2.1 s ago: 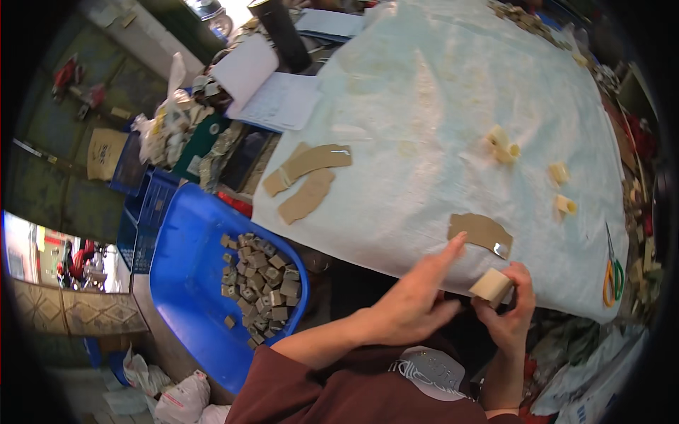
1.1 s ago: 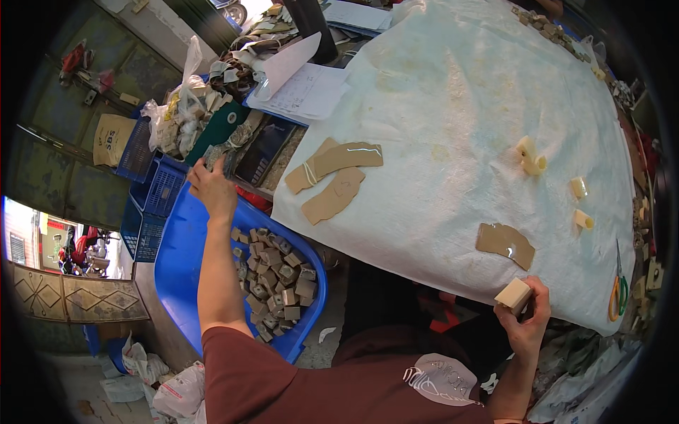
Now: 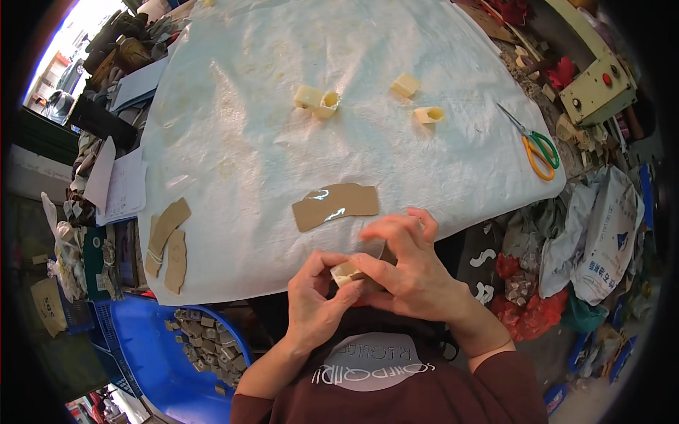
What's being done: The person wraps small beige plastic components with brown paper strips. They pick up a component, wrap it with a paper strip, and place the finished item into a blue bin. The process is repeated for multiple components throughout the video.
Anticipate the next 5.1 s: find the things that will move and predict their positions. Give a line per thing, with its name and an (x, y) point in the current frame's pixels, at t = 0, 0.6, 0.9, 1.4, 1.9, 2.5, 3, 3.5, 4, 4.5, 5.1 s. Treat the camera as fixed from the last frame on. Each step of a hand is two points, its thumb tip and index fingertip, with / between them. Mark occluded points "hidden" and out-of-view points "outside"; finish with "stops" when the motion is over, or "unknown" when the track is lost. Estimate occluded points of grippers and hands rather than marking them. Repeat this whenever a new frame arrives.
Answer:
beige plastic block: (347, 275) (349, 286) (353, 297) (360, 283) (360, 291) (361, 269) (360, 276) (362, 271) (366, 277) (368, 277) (373, 273)
brown strip: (382, 265) (402, 257) (398, 261) (406, 261) (398, 271) (392, 267) (386, 272) (383, 270) (378, 271) (376, 273) (375, 276)
left hand: (357, 282)/(346, 258) (362, 303)/(352, 272) (366, 314)/(360, 284) (384, 307)/(360, 249) (382, 312)/(364, 271) (381, 288)/(352, 246) (378, 295)/(359, 264) (379, 285)/(360, 242) (382, 289)/(368, 252) (381, 284)/(374, 259) (391, 286)/(368, 261)
right hand: (362, 294)/(361, 265) (389, 279)/(386, 273) (383, 280)/(380, 277) (383, 285)/(378, 274) (380, 283)/(377, 274) (382, 270)/(390, 264) (384, 270)/(388, 266) (384, 271)/(392, 266) (380, 287)/(389, 276) (378, 288)/(391, 271) (387, 278)/(397, 275)

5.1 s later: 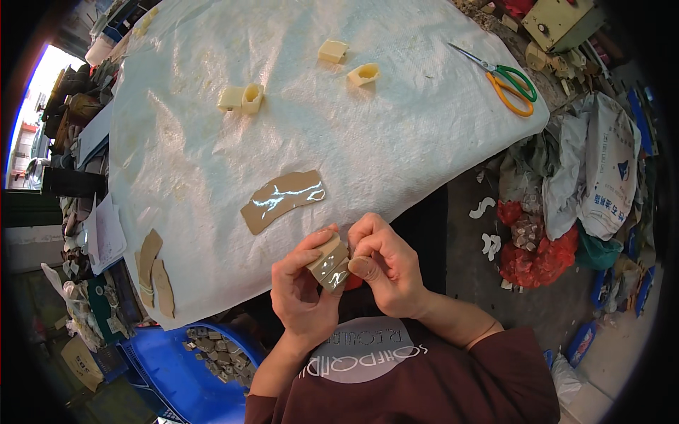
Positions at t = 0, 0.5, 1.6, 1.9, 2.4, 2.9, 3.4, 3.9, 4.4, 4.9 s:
beige plastic block: (329, 264) (329, 261) (342, 269) (333, 259) (339, 255) (336, 253) (330, 250) (337, 262) (345, 267) (340, 263)
brown strip: (332, 267) (331, 264) (342, 271) (333, 261) (338, 257) (336, 254) (330, 251) (337, 263) (345, 268) (340, 264)
left hand: (355, 273)/(318, 254) (349, 269)/(320, 247) (366, 275)/(324, 269) (358, 254)/(318, 257) (357, 252)/(326, 255) (354, 249)/(324, 255) (351, 251)/(313, 249) (364, 263)/(322, 259) stops
right hand: (345, 267)/(358, 261) (343, 274)/(355, 267) (358, 250)/(332, 229) (355, 250)/(336, 233) (355, 246)/(339, 235) (347, 257)/(338, 238) (335, 278)/(332, 231) (345, 264)/(343, 246) (364, 246)/(353, 240) (358, 255)/(350, 243)

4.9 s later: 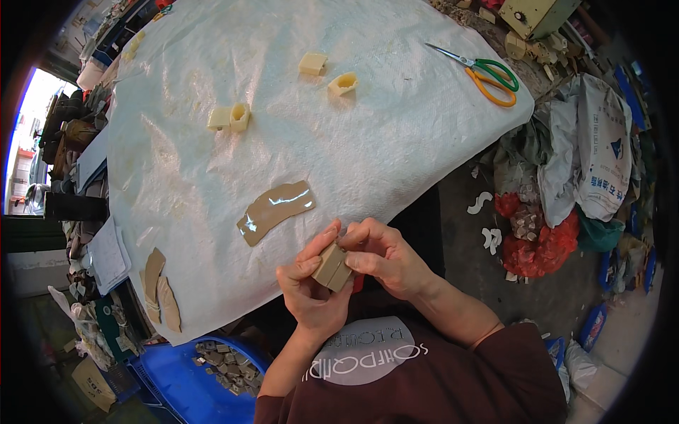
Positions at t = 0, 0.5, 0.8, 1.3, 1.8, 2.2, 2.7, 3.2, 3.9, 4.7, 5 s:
beige plastic block: (333, 267) (335, 266) (338, 266) (338, 266) (339, 268) (338, 267) (317, 260) (326, 264) (331, 268) (321, 270) (321, 275)
brown strip: (333, 268) (335, 267) (338, 267) (338, 267) (339, 269) (338, 268) (314, 261) (324, 265) (331, 268) (321, 268) (322, 274)
left hand: (360, 266)/(319, 265) (359, 266)/(322, 265) (359, 266)/(323, 263) (359, 267)/(321, 264) (359, 266)/(326, 267) (358, 265)/(324, 266) (335, 272)/(299, 248) (332, 289)/(313, 248) (335, 294)/(333, 234) (312, 278)/(330, 250) (300, 265)/(320, 236)
right hand: (350, 258)/(342, 247) (355, 256)/(346, 250) (355, 255)/(347, 249) (358, 252)/(346, 248) (353, 258)/(344, 250) (349, 262)/(342, 250) (351, 265)/(336, 221) (356, 260)/(332, 238) (333, 283)/(317, 258) (333, 277)/(318, 253) (331, 288)/(319, 253)

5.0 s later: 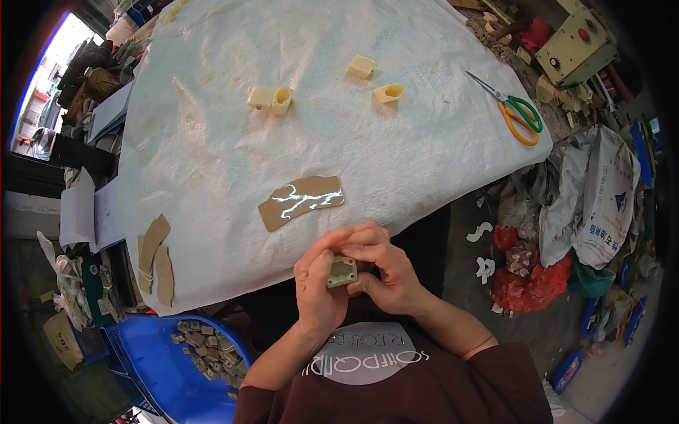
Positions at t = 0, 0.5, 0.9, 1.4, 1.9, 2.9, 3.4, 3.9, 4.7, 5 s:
beige plastic block: (341, 271) (344, 268) (343, 272) (341, 276) (344, 274) (347, 247) (343, 261) (349, 268) (363, 270) (364, 271)
brown strip: (342, 270) (344, 268) (343, 271) (341, 272) (344, 272) (347, 247) (343, 258) (349, 267) (363, 269) (363, 270)
left hand: (323, 257)/(347, 233) (343, 272)/(349, 227) (311, 260)/(352, 237) (320, 263)/(348, 234) (308, 260)/(340, 231) (343, 260)/(343, 221) (326, 261)/(343, 231) (346, 282)/(354, 252) (354, 271)/(369, 251) (358, 275)/(372, 251)
right hand: (345, 286)/(343, 250) (350, 276)/(346, 256) (349, 289)/(346, 264) (364, 271)/(349, 250) (381, 246)/(343, 251) (362, 258)/(353, 233) (358, 267)/(348, 247) (383, 252)/(369, 232) (370, 241)/(346, 261) (372, 250)/(341, 260)

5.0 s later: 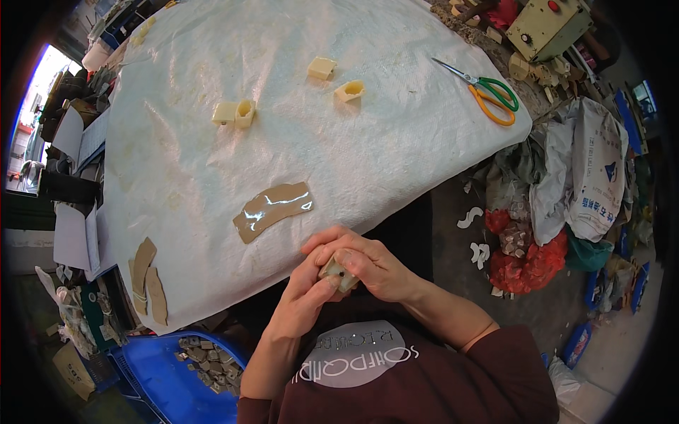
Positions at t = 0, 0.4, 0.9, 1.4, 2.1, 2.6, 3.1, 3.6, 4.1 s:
beige plastic block: (339, 273) (336, 269) (331, 265) (243, 296) hidden hidden hidden hidden hidden
brown strip: (338, 272) (336, 269) (331, 265) (243, 296) hidden hidden hidden hidden hidden
brown strip: (273, 209) (273, 209) (273, 209) (273, 209) (258, 201) (345, 203) (440, 148) (393, 161) (345, 265)
beige plastic block: (349, 91) (349, 91) (349, 91) (349, 91) (349, 91) (349, 91) (349, 91) (297, 82) (310, 268)
left hand: (333, 278)/(348, 252) (319, 260)/(339, 244) (310, 261)/(331, 244) (230, 304)/(234, 288) (207, 319)/(195, 307) (316, 213)/(330, 183) (349, 107)/(356, 75) (298, 90)/(296, 69) (319, 282)/(310, 250)
right hand: (344, 253)/(316, 265) (347, 252)/(310, 249) (348, 247)/(308, 249) (302, 241)/(296, 223) (270, 202)/(269, 196) (360, 171)/(353, 160) (430, 153)/(442, 136) (391, 150)/(387, 140) (339, 274)/(345, 266)

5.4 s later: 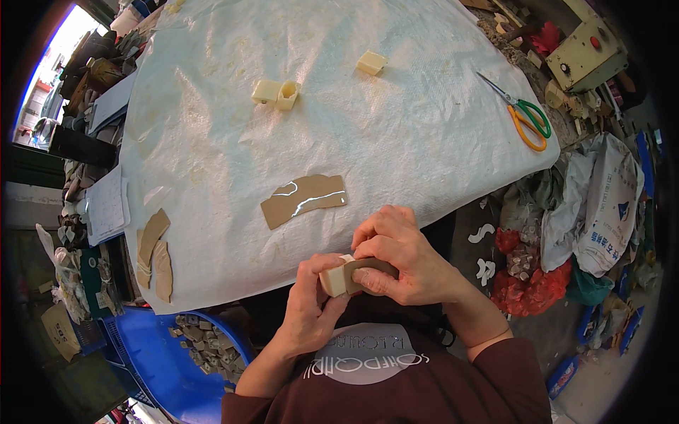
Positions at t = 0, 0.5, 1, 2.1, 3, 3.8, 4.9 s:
brown strip: (369, 271) (378, 265) (372, 266) (389, 262) (380, 264) (370, 274) (364, 263)
beige plastic block: (335, 279) (346, 278) (339, 269) (345, 293) (347, 286) (346, 280) (355, 272)
left hand: (346, 294)/(339, 262) (343, 293)/(351, 261) (355, 297)/(347, 253) (354, 314)/(342, 297) (362, 310)/(349, 292) (358, 299)/(347, 263) (370, 285)/(355, 252)
right hand: (358, 278)/(365, 262) (365, 277)/(372, 265) (361, 285)/(368, 245) (371, 277)/(372, 272) (366, 280)/(376, 270) (371, 272)/(374, 264) (365, 293)/(380, 274)

